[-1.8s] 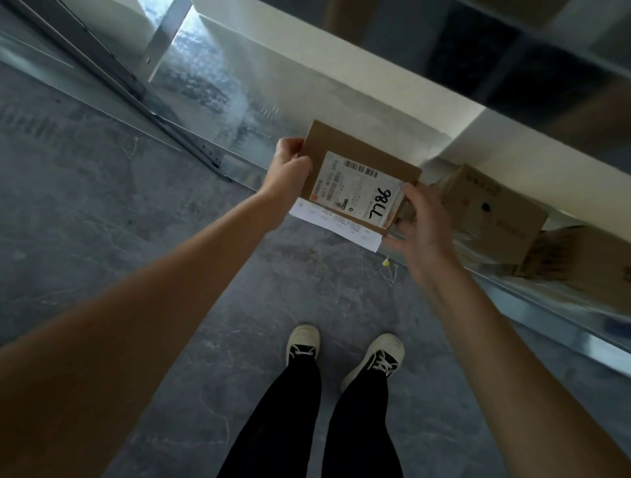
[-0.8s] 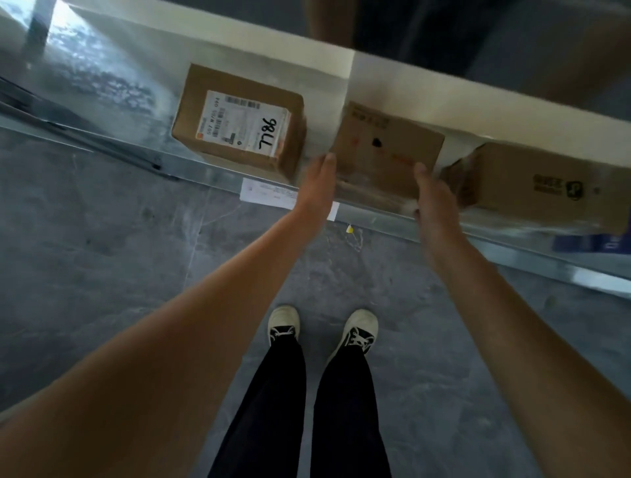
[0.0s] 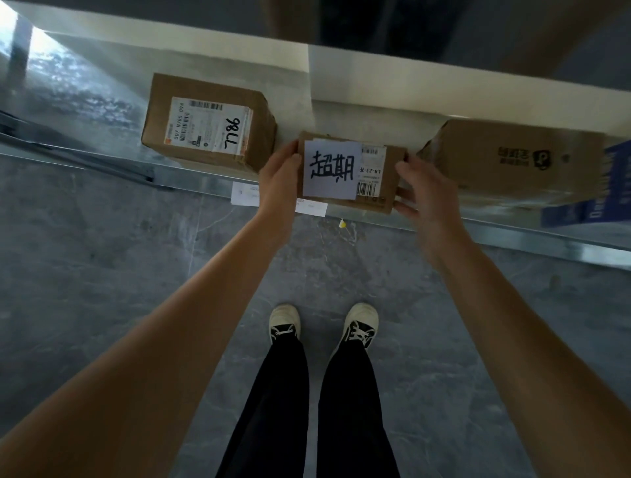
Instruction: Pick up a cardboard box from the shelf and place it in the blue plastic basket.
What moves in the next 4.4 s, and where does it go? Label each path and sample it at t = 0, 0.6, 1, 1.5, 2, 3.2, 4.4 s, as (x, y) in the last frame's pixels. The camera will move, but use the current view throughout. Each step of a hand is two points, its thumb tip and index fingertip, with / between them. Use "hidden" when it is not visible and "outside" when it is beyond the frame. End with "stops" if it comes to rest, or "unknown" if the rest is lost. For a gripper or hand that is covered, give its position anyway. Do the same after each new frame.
small brown box with white 超期 note: (350, 172) (354, 166) (401, 228) outside hidden hidden outside
left hand: (295, 163)/(305, 148) (312, 163)/(314, 152) (326, 215)/(330, 191) unknown
right hand: (398, 165)/(389, 159) (392, 179)/(391, 167) (473, 241)/(433, 235) unknown

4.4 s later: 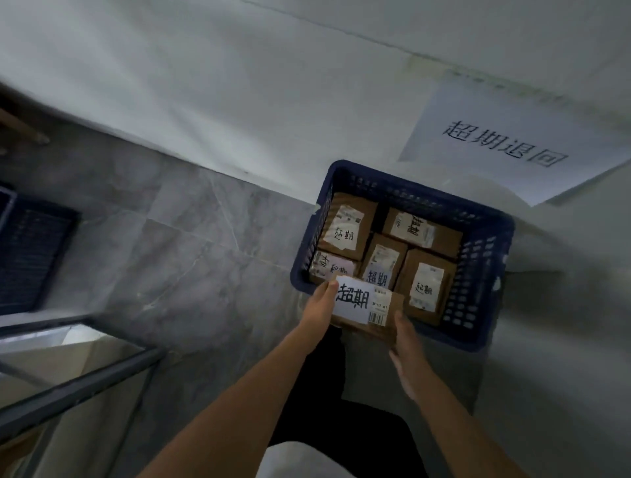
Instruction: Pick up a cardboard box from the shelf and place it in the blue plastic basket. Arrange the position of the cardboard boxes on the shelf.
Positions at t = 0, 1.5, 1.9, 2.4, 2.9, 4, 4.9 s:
small brown box with white 超期 note: (365, 306) (361, 197) (359, 198) (359, 198) hidden hidden hidden
left hand: (336, 282)/(339, 285) (344, 217)/(338, 191) (340, 241)/(333, 218) (298, 250)/(276, 225) (14, 477)/outside unknown
right hand: (396, 307)/(392, 310) (376, 209)/(386, 203) (377, 220)/(384, 212) (330, 192)/(331, 163) (16, 350)/outside outside outside

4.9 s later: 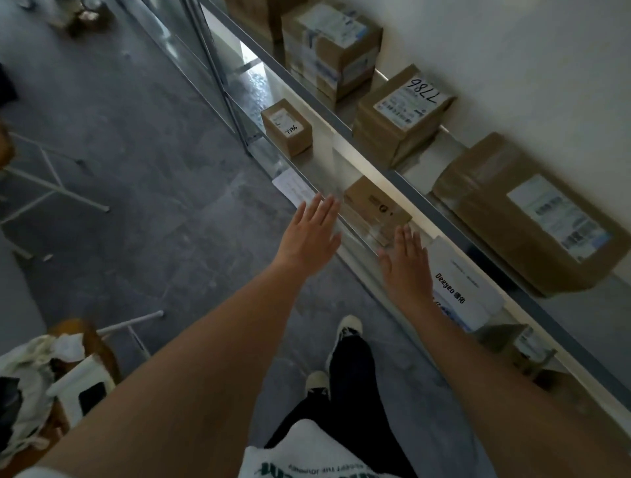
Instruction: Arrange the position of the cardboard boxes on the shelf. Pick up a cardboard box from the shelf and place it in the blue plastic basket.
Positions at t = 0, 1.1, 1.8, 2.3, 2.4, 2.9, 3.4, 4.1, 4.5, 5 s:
long brown box marked 270585: (376, 208) (379, 209) (371, 210) (369, 213) (371, 209) (357, 197) stops
white and blue Deeyeo box: (461, 286) (461, 286) (461, 286) (461, 286) (461, 286) (461, 286) (454, 293) (422, 288) (410, 284) (388, 267)
left hand: (341, 230)/(335, 196) (354, 182)/(356, 191) (343, 173)/(351, 180) (345, 181)/(347, 192) (349, 184)/(351, 187) (338, 177)/(334, 168) (407, 240)/(408, 236) (408, 223)/(414, 238) (396, 220)/(396, 232) (373, 193)/(380, 203)
right hand: (381, 247)/(402, 224) (397, 214)/(396, 224) (404, 224)/(397, 225) (389, 228)/(389, 231) (383, 229)/(385, 226) (372, 217)/(379, 215) (461, 312)/(475, 327) (473, 313)/(462, 310) (447, 317)/(449, 314) (421, 312)/(436, 311)

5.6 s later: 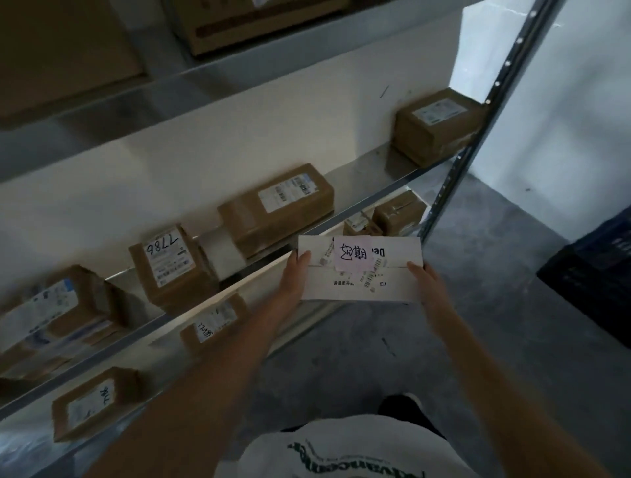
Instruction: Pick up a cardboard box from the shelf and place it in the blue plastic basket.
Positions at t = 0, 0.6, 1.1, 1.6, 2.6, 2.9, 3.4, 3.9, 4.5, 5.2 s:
white and blue Deeyeo box: (360, 268) (545, 231) outside outside outside outside outside outside outside outside
left hand: (309, 254)/(308, 250) (501, 197)/(494, 198) (618, 166)/(596, 172) outside outside outside outside outside outside outside
right hand: (407, 263)/(407, 258) (599, 247)/(597, 243) outside outside outside outside outside outside outside outside

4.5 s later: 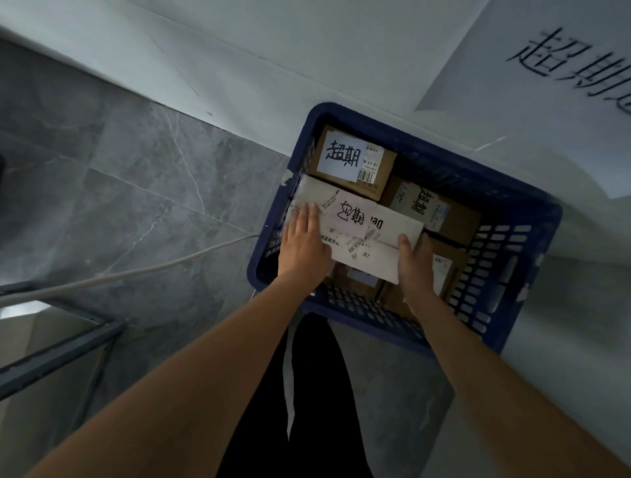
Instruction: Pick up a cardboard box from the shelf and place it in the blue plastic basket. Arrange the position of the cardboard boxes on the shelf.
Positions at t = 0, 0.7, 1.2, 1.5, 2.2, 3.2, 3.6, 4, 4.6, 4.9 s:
left hand: (320, 239)/(308, 198) (160, 154)/(32, 38) unknown
right hand: (402, 235)/(416, 228) (217, 129)/(252, 41) unknown

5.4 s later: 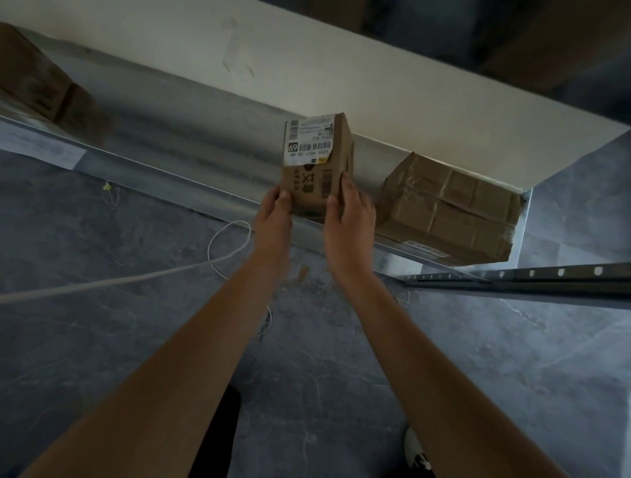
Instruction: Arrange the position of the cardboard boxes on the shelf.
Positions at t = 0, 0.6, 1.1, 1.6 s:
small narrow printed brown box: (317, 163) (326, 172) stops
worn taped brown box: (450, 210) (450, 210) (452, 241) (442, 233)
left hand: (288, 197)/(293, 185) (390, 199)/(378, 191) (369, 212)/(390, 215) (392, 217)/(393, 213)
right hand: (334, 195)/(345, 170) (506, 231)/(520, 236) (535, 236)/(505, 236) (491, 258)/(484, 241)

